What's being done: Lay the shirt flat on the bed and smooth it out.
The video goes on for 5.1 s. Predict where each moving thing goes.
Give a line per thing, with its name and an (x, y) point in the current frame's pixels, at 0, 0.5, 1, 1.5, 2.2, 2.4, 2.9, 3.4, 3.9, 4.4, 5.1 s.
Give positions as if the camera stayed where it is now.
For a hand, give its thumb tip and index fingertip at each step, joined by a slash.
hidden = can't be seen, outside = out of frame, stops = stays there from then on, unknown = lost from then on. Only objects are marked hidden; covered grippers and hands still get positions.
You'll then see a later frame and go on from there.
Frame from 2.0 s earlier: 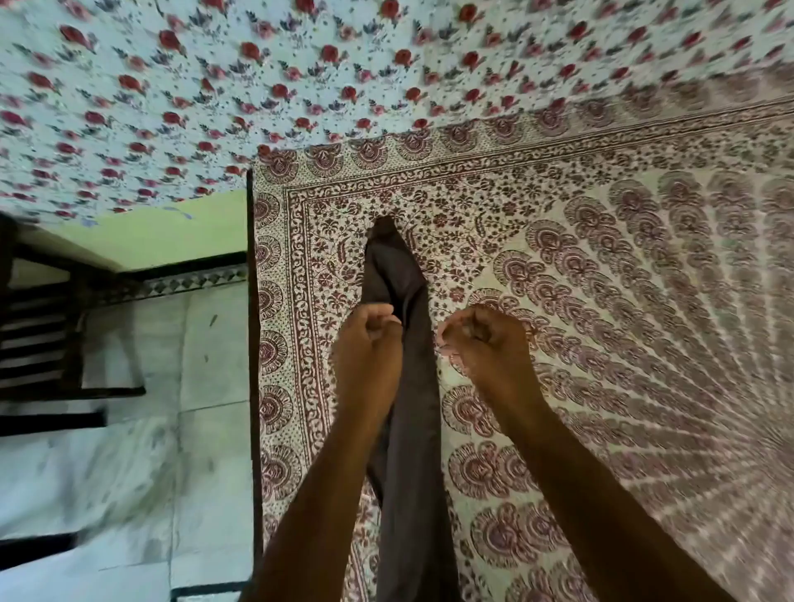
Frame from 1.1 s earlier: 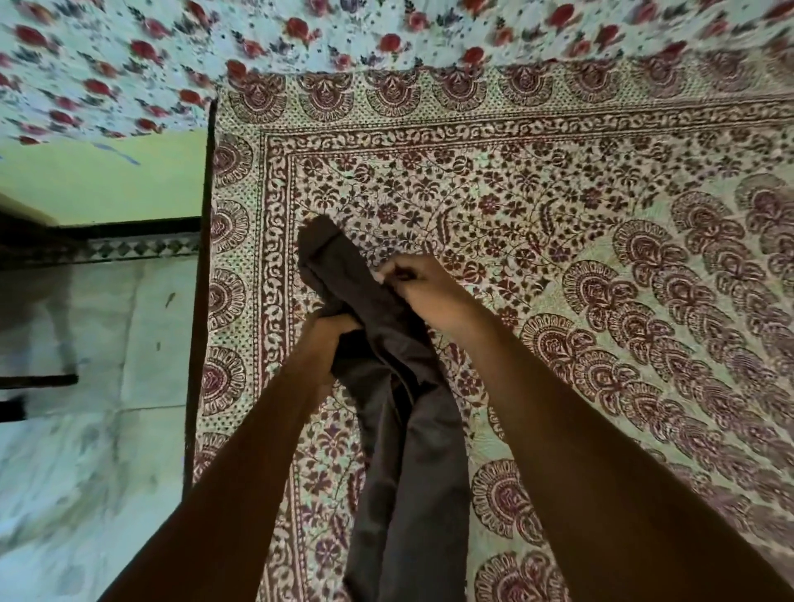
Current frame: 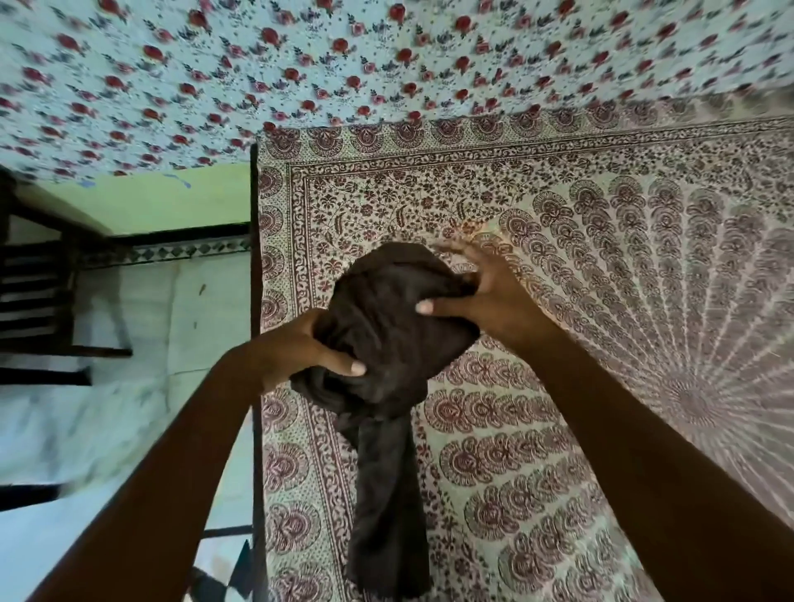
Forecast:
dark brown long-sleeved shirt: (385, 360) (404, 417) (472, 442) outside hidden hidden hidden hidden hidden hidden hidden
left hand: (363, 375)/(375, 342) (340, 343)/(301, 363) (302, 293)/(313, 290) (667, 340)/(628, 315) outside unknown
right hand: (418, 310)/(430, 252) (518, 270)/(533, 295) (713, 240)/(764, 297) outside outside unknown

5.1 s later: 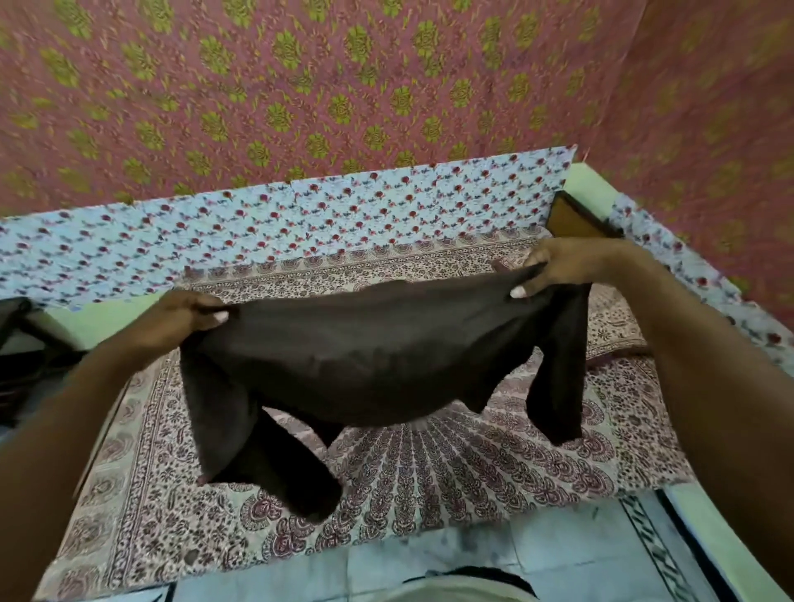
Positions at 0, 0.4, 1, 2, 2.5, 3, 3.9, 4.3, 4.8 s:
dark brown long-sleeved shirt: (385, 364) (374, 385) (379, 347) (384, 390) (381, 383) (383, 376) (386, 384) stops
left hand: (224, 317)/(238, 320) (230, 262)/(232, 259) (275, 272)/(276, 275) (326, 327)/(326, 320) (324, 312)/(331, 307) (340, 315)/(343, 309) (343, 342)/(326, 318) (344, 341)/(326, 317) (347, 364)/(337, 348)
right hand: (509, 296)/(531, 298) (492, 256)/(518, 257) (442, 256)/(453, 259) (420, 309)/(418, 307) (409, 296)/(415, 294) (404, 302)/(406, 284) (412, 307)/(421, 298) (368, 342)/(373, 326) (376, 353)/(379, 339)

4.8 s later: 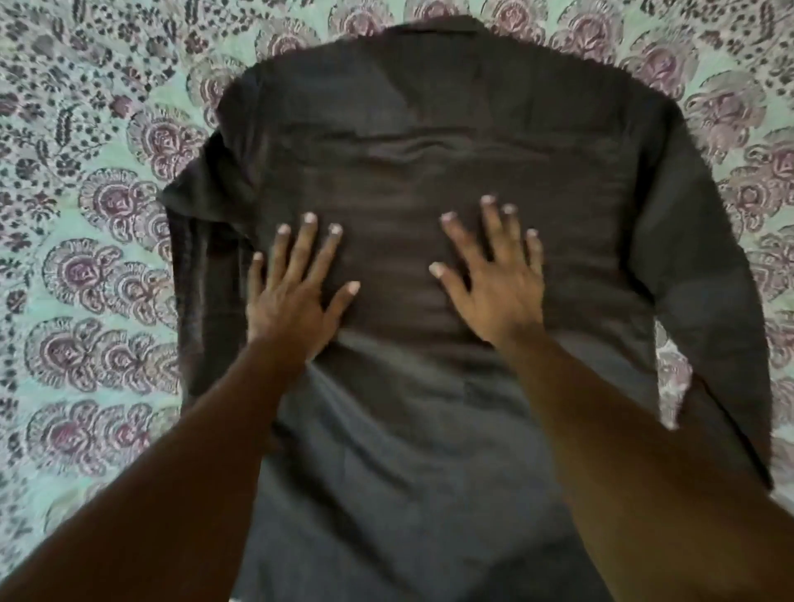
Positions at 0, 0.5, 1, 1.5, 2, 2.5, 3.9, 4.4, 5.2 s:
dark brown long-sleeved shirt: (440, 304) (440, 304) (435, 306) (438, 313) (438, 329) (440, 331) (433, 352) stops
left hand: (355, 285)/(332, 227) (347, 326)/(306, 276) (241, 363)/(245, 319) (237, 368)/(236, 345) (257, 417)/(230, 393) (267, 484)/(237, 445) (345, 564)/(307, 501) (329, 567)/(273, 511) outside/(352, 563)
right hand: (441, 267)/(457, 218) (439, 313)/(455, 257) (400, 341)/(415, 282) (347, 298)/(368, 239) (322, 367)/(319, 305) (385, 416)/(404, 360) (522, 505)/(584, 478) (567, 524)/(626, 491) outside/(537, 560)

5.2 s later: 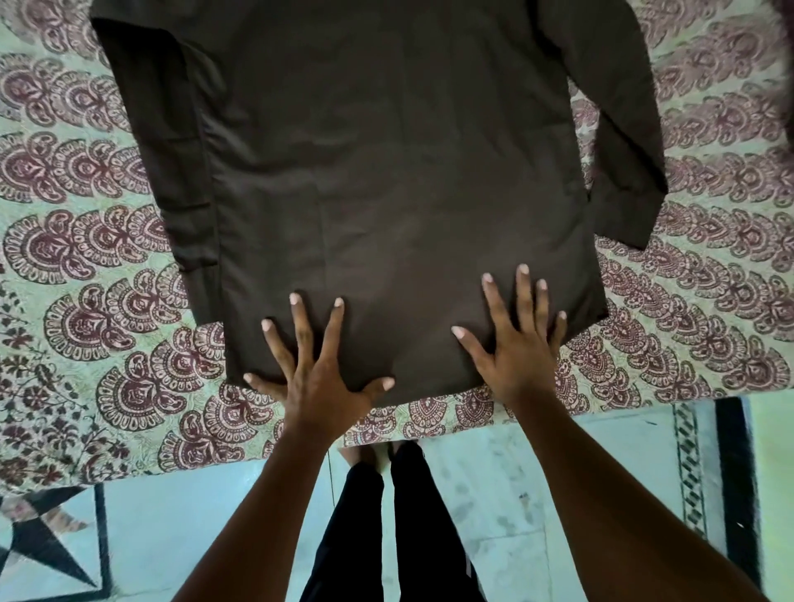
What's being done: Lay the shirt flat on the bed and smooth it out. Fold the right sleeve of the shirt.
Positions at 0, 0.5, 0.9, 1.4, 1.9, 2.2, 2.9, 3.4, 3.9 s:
dark brown long-sleeved shirt: (385, 137) (385, 137) (385, 137) (385, 137) (385, 137) (385, 137) (385, 137) (426, 123) (475, 83)
left hand: (398, 384)/(340, 306) (396, 400)/(330, 304) (467, 352)/(460, 272) (516, 352)/(497, 248) (518, 351)/(489, 243) (520, 350)/(487, 243) (534, 317)/(515, 269) (648, 151)/(638, 159) (755, 74)/(755, 75)
right hand: (461, 327)/(493, 278) (458, 300)/(477, 249) (509, 305)/(534, 255) (536, 274)/(553, 228) (521, 193)/(554, 140) (496, 168)/(529, 104) (610, 270)/(617, 248) (717, 158)/(720, 160) outside

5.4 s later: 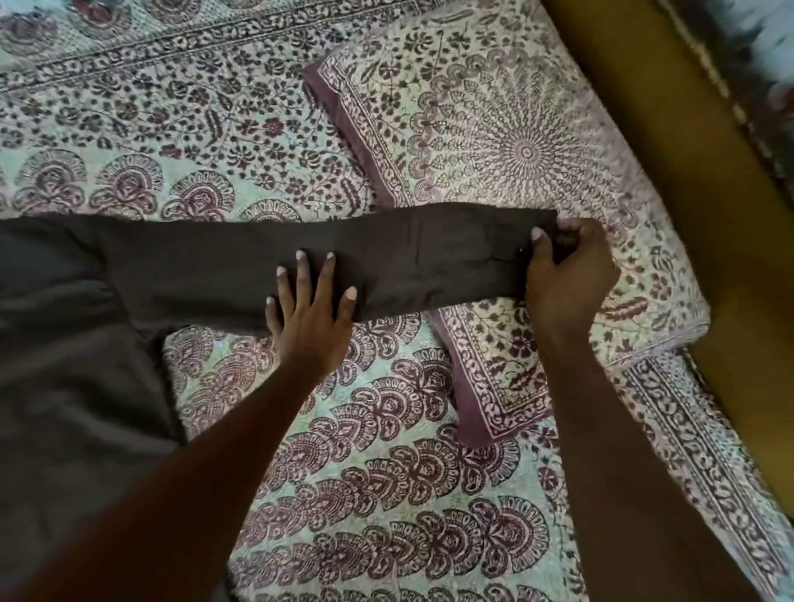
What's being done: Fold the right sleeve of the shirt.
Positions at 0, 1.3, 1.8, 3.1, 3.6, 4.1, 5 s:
dark brown long-sleeved shirt: (56, 416) (22, 435) stops
left hand: (349, 289)/(328, 254) outside outside (298, 304)/(274, 255) (302, 303)/(276, 255) (295, 302)/(275, 258) (101, 473)/(87, 443)
right hand: (546, 231)/(562, 226) outside (65, 266)/(96, 219) (317, 278)/(333, 235) (410, 284)/(411, 232) (402, 272)/(438, 209) (82, 409)/(53, 349)

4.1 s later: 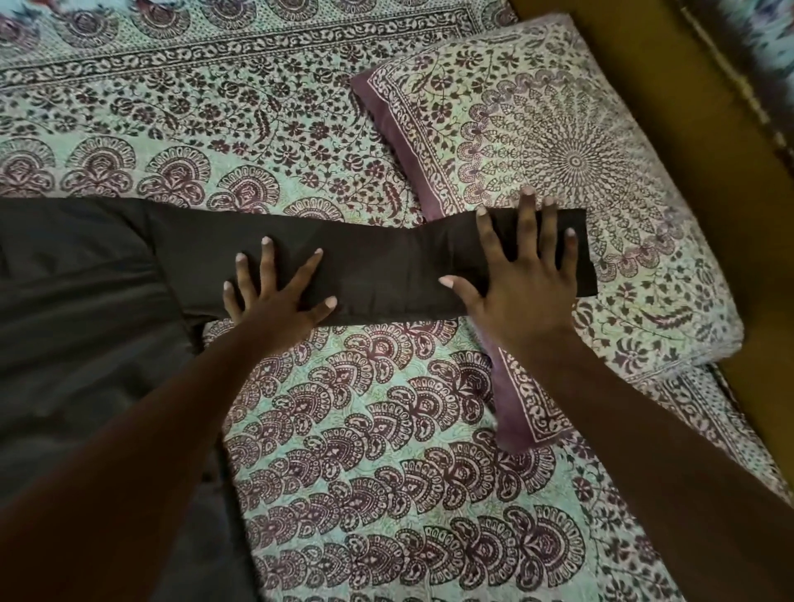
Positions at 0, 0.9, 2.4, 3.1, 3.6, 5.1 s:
dark brown long-sleeved shirt: (50, 416) (50, 416) (50, 416) outside outside outside
left hand: (336, 297)/(318, 253) (134, 458)/(120, 426) outside outside outside outside
right hand: (452, 271)/(489, 212) (117, 391)/(92, 329) outside/(211, 555) outside outside outside

